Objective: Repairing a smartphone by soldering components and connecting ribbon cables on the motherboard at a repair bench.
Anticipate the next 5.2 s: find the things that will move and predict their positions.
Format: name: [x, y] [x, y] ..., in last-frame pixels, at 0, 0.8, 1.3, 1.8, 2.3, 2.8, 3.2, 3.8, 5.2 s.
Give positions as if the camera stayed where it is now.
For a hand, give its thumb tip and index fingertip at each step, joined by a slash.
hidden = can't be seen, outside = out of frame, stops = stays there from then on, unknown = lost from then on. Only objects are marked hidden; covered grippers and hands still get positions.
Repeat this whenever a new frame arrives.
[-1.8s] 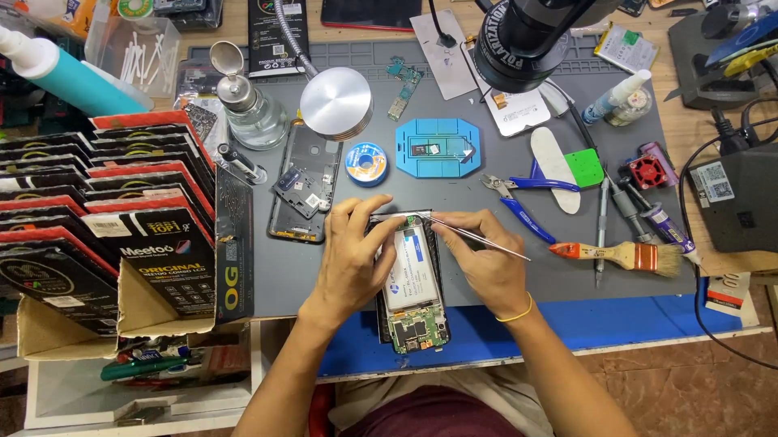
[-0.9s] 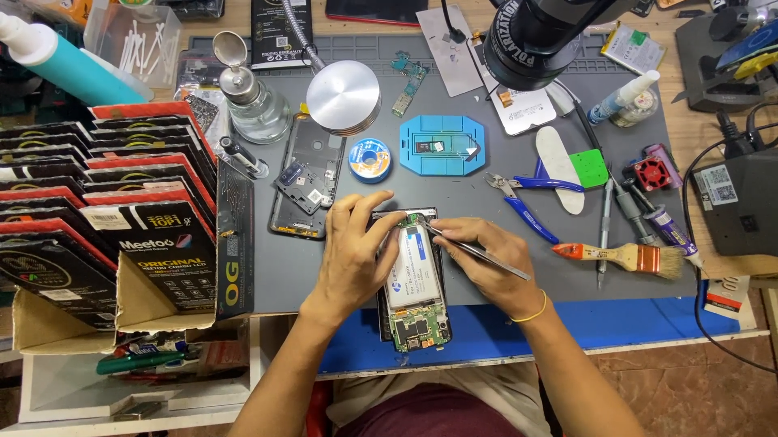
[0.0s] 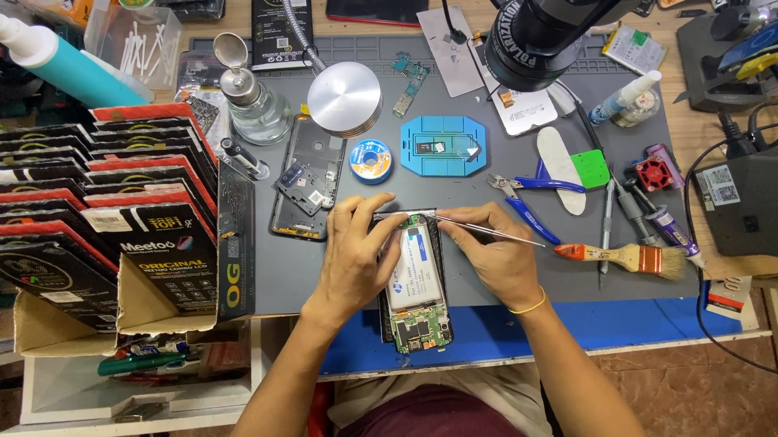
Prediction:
metal tweezers: [489, 231] [495, 226] [510, 231] [511, 232] [529, 241] [503, 231] [512, 240] [512, 240] hidden
soldering iron with green grip: hidden hidden hidden hidden hidden hidden hidden outside [471, 201]
left hand: [395, 230]/[404, 218] [396, 231]/[406, 215] [429, 250]/[423, 220] [427, 250]/[424, 216] [383, 206]/[390, 194] [380, 194]/[386, 190] [384, 208]/[400, 200] [381, 204]/[392, 198] [391, 217]/[393, 211]
right hand: [442, 220]/[451, 219] [453, 210]/[463, 208] [470, 212]/[482, 213] [472, 214]/[485, 214] [520, 251]/[528, 239] [513, 251]/[528, 240] [690, 237]/[704, 226] outside [457, 198]/[455, 192]

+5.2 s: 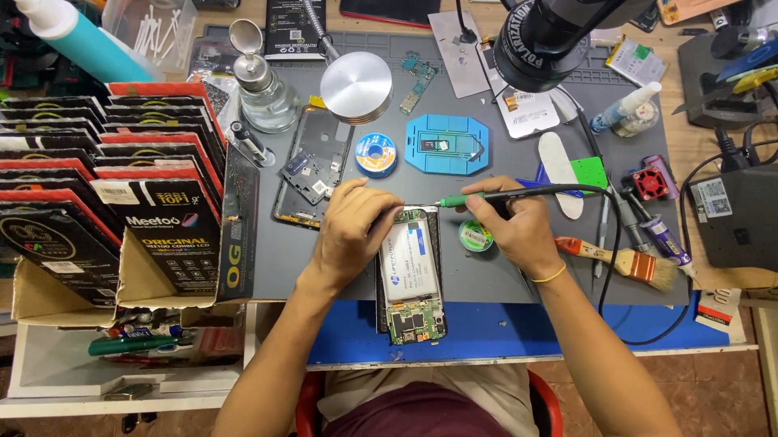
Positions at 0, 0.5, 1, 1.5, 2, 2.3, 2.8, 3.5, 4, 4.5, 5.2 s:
soldering iron with green grip: [480, 198] [478, 199] [480, 199] [480, 199] [480, 199] [480, 199] [479, 199] [480, 199] [480, 198] [549, 221] outside
small black solder wire spool: hidden hidden hidden hidden hidden hidden hidden hidden hidden [365, 216] [381, 205]
left hand: [400, 209]/[403, 203] [400, 208]/[403, 202] [401, 207]/[404, 202] [399, 207]/[404, 203] [400, 207]/[405, 202] [401, 206]/[405, 202] [401, 206]/[405, 202] [398, 202]/[401, 198] [398, 202]/[401, 199] [386, 197]/[384, 197] [373, 194]/[383, 186]
right hand: [467, 194]/[465, 188] [467, 195]/[463, 189] [465, 194]/[461, 189] [464, 194]/[460, 189] [463, 195]/[461, 188] [463, 195]/[461, 188] [464, 196]/[461, 189] [465, 195]/[461, 189] [465, 195]/[461, 189] [533, 223]/[529, 204] outside

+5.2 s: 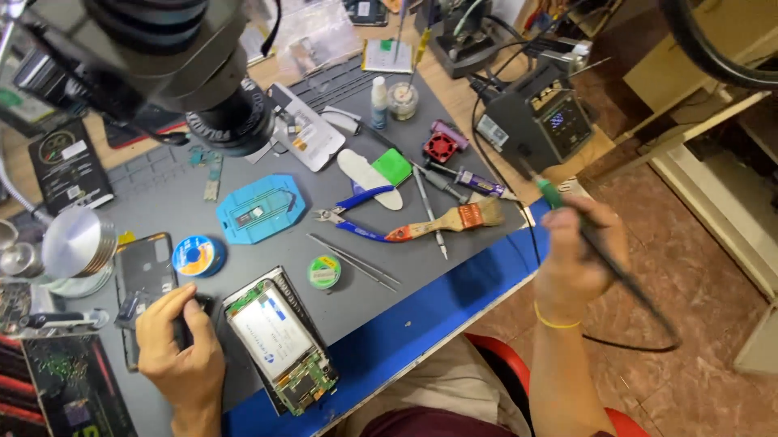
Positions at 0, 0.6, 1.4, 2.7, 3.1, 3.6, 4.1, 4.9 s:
metal tweezers: [355, 261] [355, 261] [355, 261] [229, 315] [208, 295] [215, 300] [223, 297] [225, 297]
soldering iron with green grip: [574, 221] [627, 110] [608, 154] [294, 311] [308, 270] [291, 261] [279, 267] [285, 273]
small round green tin: [323, 272] [323, 272] [323, 272] [323, 272] [323, 272] [313, 264] [299, 253] [263, 265]
left hand: [185, 302]/[191, 290] [190, 298]/[193, 284] [188, 299]/[195, 286] [197, 340]/[212, 324] [179, 313]/[177, 302] [193, 310]/[183, 302] [198, 307]/[189, 299] [198, 306]/[191, 301]
right hand: [569, 209]/[572, 202] [601, 103]/[595, 98] [545, 154]/[603, 128] [272, 332]/[265, 327] [294, 290]/[280, 273] [280, 271]/[263, 269] [278, 274]/[249, 270] [294, 282]/[263, 279]

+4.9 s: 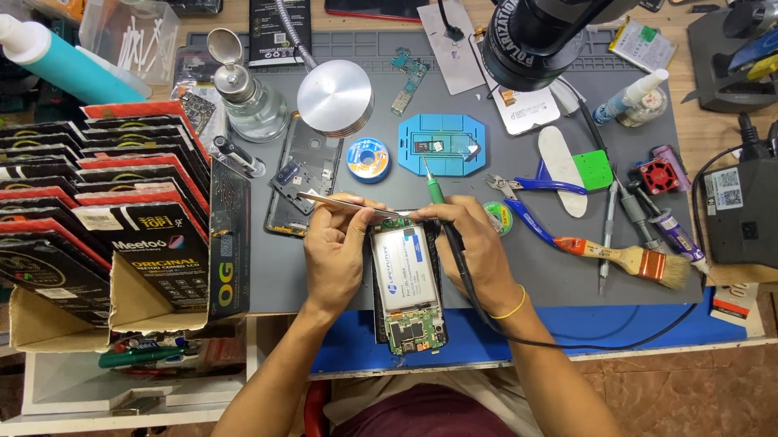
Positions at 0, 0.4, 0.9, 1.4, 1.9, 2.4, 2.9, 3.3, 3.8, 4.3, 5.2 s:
metal tweezers: [353, 206] [349, 206] [345, 207] [346, 205] [349, 203] [348, 203] [347, 202] [347, 203] [333, 204] [317, 205] [329, 207]
soldering iron with green grip: [446, 221] [449, 221] [450, 222] [471, 222] [470, 223] [469, 223] [468, 223] [470, 222] [426, 285] [437, 278] [464, 241]
opened smartphone with white battery: [407, 284] [407, 284] [407, 284] [407, 284] [407, 284] [407, 284] [407, 284] [407, 284] [404, 277] [410, 269] [444, 253]
left hand: [369, 211]/[363, 202] [366, 212]/[360, 203] [359, 211]/[348, 200] [368, 209]/[356, 200] [370, 207]/[358, 199] [368, 209]/[357, 198] [368, 207]/[359, 197] [366, 209]/[355, 197] [344, 207]/[340, 199] [330, 212]/[325, 205] [336, 212]/[327, 199]
right hand: [447, 232]/[425, 216] [446, 231]/[426, 216] [446, 230]/[425, 216] [467, 229]/[449, 219] [464, 229]/[448, 220] [464, 228]/[448, 219] [463, 229]/[447, 220] [464, 231]/[448, 221] [367, 334]/[411, 268] [402, 323]/[419, 265] [439, 290]/[445, 237]

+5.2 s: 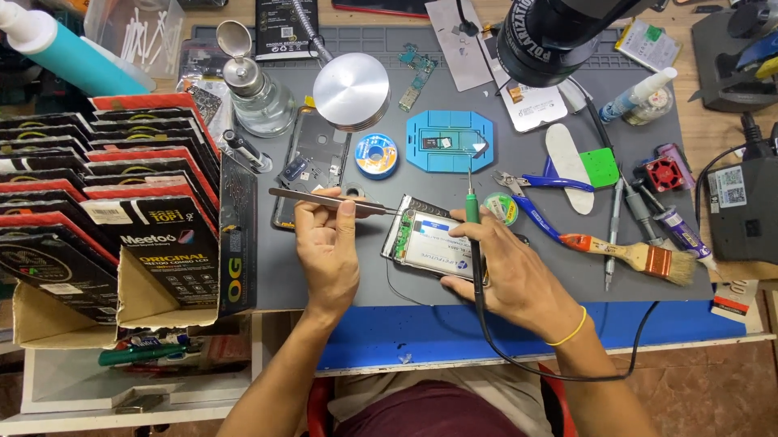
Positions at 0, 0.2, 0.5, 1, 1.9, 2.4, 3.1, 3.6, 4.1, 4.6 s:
soldering iron with green grip: [474, 237] [476, 239] [477, 239] [476, 241] [466, 225] [487, 219] [494, 224] [496, 225] [497, 228] [510, 239]
opened smartphone with white battery: [452, 249] [456, 251] [455, 252] [457, 253] [455, 236] [460, 231] stops
small round green tin: [500, 209] [500, 209] [500, 209] [500, 209] [498, 188] [495, 179] stops
left hand: [347, 206]/[338, 193] [353, 208]/[346, 191] [360, 208]/[351, 198] stops
right hand: [448, 286]/[455, 233] [451, 287]/[455, 236] [452, 287]/[456, 237] [451, 288]/[454, 239] [463, 267]/[450, 229] [459, 269]/[465, 228] [465, 264]/[474, 230] [467, 264]/[475, 232] [468, 265]/[477, 233] [487, 245]/[484, 224]

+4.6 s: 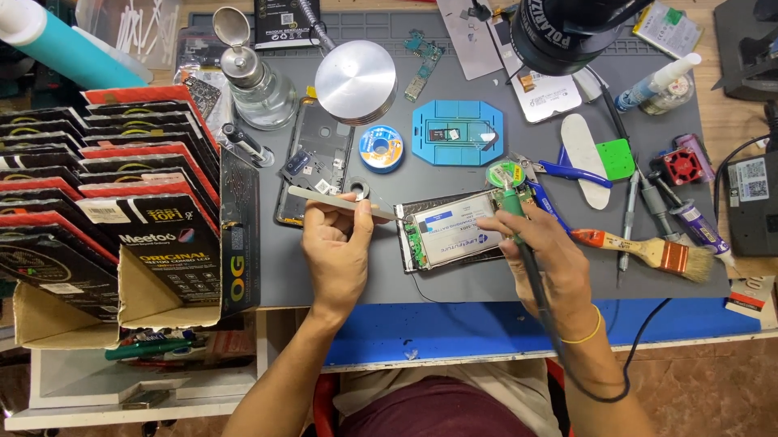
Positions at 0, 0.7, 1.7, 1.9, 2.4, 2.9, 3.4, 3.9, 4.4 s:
soldering iron with green grip: [520, 237] [477, 256] [475, 253] [477, 255] [477, 254] [478, 255] [477, 254] stops
right hand: [497, 243]/[494, 221] [451, 248]/[453, 241] [449, 241]/[449, 237] [452, 244]/[451, 240] [448, 243]/[448, 239] [451, 244]/[451, 240] [450, 244]/[451, 241] [449, 244]/[449, 240] [451, 240]/[452, 234]

